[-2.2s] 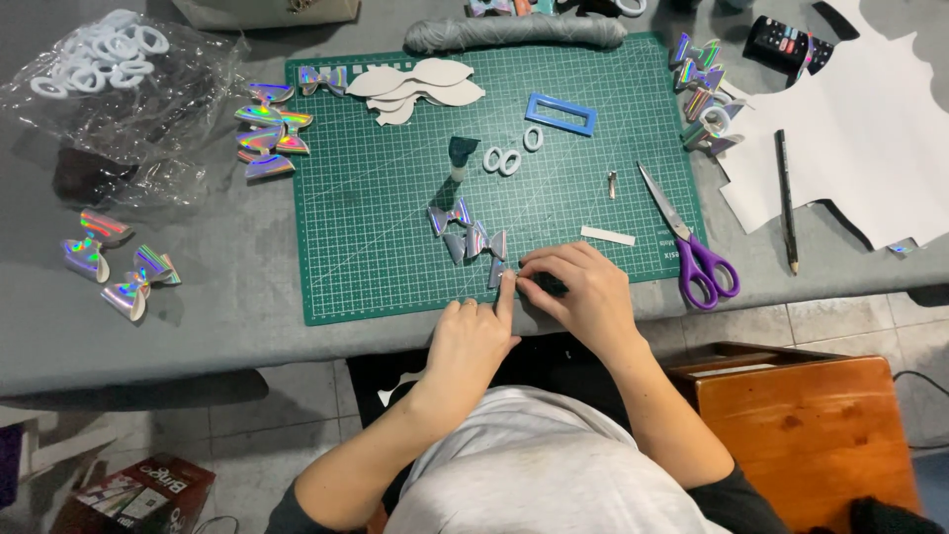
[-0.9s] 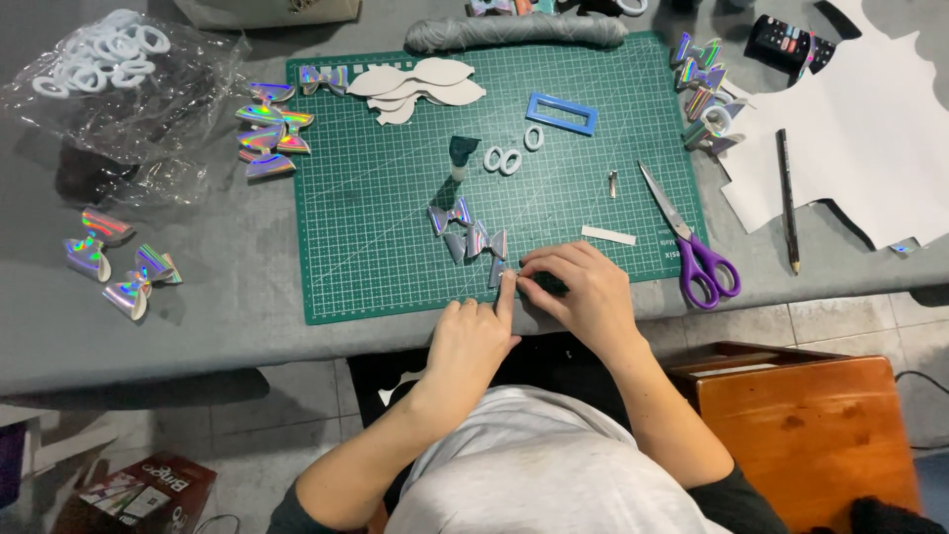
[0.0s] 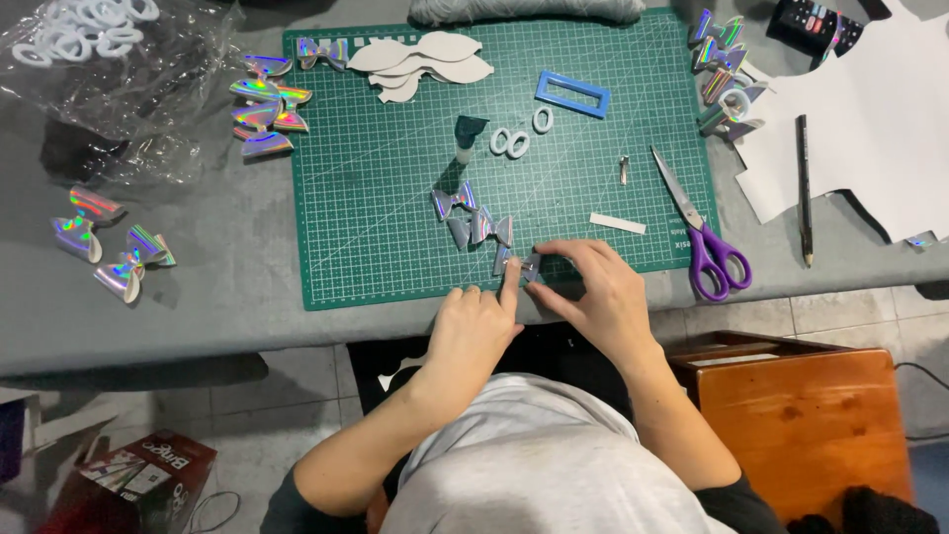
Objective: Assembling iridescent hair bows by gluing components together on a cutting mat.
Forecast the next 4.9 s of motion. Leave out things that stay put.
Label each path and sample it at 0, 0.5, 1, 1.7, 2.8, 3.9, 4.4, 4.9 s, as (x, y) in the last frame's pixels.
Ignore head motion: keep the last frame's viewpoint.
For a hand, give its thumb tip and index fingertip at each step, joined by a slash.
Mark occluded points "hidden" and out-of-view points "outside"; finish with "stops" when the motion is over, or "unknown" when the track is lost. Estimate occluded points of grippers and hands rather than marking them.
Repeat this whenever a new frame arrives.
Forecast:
iridescent bow with metal clip: (519, 264) (521, 265) (525, 265) (550, 198) stops
iridescent silver bow: (492, 227) (492, 227) (492, 227) (501, 223) (510, 257) (501, 256) stops
small metal hair clip: (624, 169) (624, 169) (624, 169) (624, 169) (560, 199) (476, 177) (485, 195) (513, 266)
teal glue tube: (469, 132) (469, 132) (469, 132) (469, 132) (469, 132) (466, 139) (593, 110) (627, 235)
left hand: (515, 331)/(511, 262) (528, 331)/(513, 258) (468, 276)/(453, 267) (496, 250)/(482, 212) (517, 265)/(509, 233) (481, 184)/(476, 173) (483, 205)/(480, 186) (512, 277)/(508, 254)
right hand: (532, 288)/(544, 249) (533, 286)/(546, 247) (542, 283)/(555, 245) (612, 196)/(633, 158) (574, 209)/(575, 197) (461, 149)/(463, 119) (585, 117)/(579, 111) (615, 235)/(605, 228)

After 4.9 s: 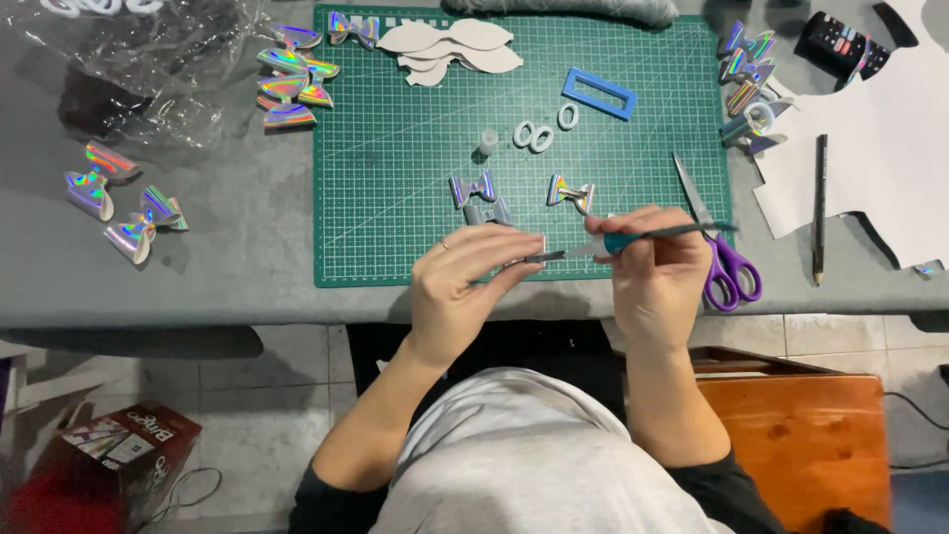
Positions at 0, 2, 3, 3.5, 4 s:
small metal hair clip: (544, 257) (556, 275) stops
teal glue tube: (657, 234) (658, 276) (659, 277) (660, 283) (664, 284)
left hand: (536, 268)/(535, 244) (543, 287)/(544, 267) stops
right hand: (643, 234)/(631, 226) (635, 282)/(633, 267) (638, 281)/(637, 267) (638, 286)/(638, 270) (641, 286)/(643, 271)

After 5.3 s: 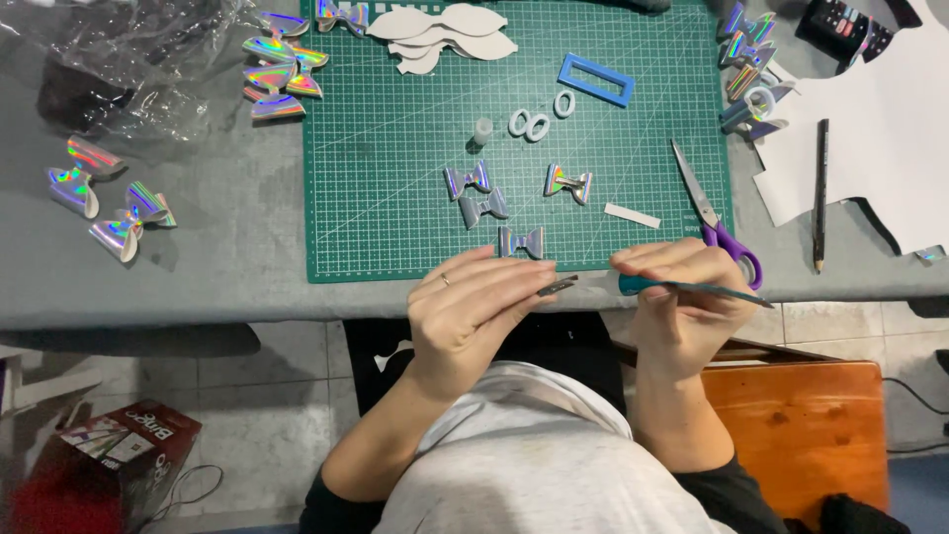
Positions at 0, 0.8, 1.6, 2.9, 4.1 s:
small metal hair clip: (558, 285) (479, 263) (495, 261) (561, 285) (541, 231)
teal glue tube: (679, 288) (531, 105) (495, 114) (496, 105) (496, 105)
left hand: (545, 292)/(547, 274) (474, 273)/(469, 260) (485, 269)/(481, 255) (525, 287)/(532, 272) (570, 322)/(536, 248)
right hand: (656, 285)/(660, 271) (527, 111)/(525, 92) (489, 127)/(489, 103) (549, 293)/(555, 276) (561, 234)/(558, 218)

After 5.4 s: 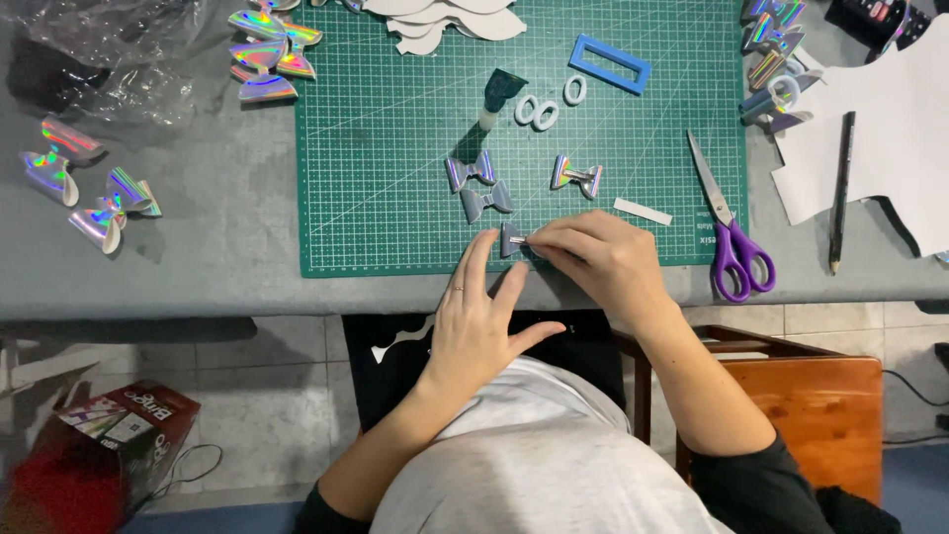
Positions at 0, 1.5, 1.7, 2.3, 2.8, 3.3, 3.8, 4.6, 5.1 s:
left hand: (560, 327)/(521, 260) (568, 304)/(520, 239) (574, 309)/(523, 242) (553, 290)/(522, 236) (540, 293)/(523, 234) (536, 291)/(523, 236) (530, 286)/(522, 235) (516, 282)/(518, 232) (515, 285)/(518, 234)
right hand: (538, 248)/(537, 237) (534, 248)/(551, 222) (534, 245)/(551, 220) (566, 235)/(578, 205) (543, 246)/(548, 229) stops

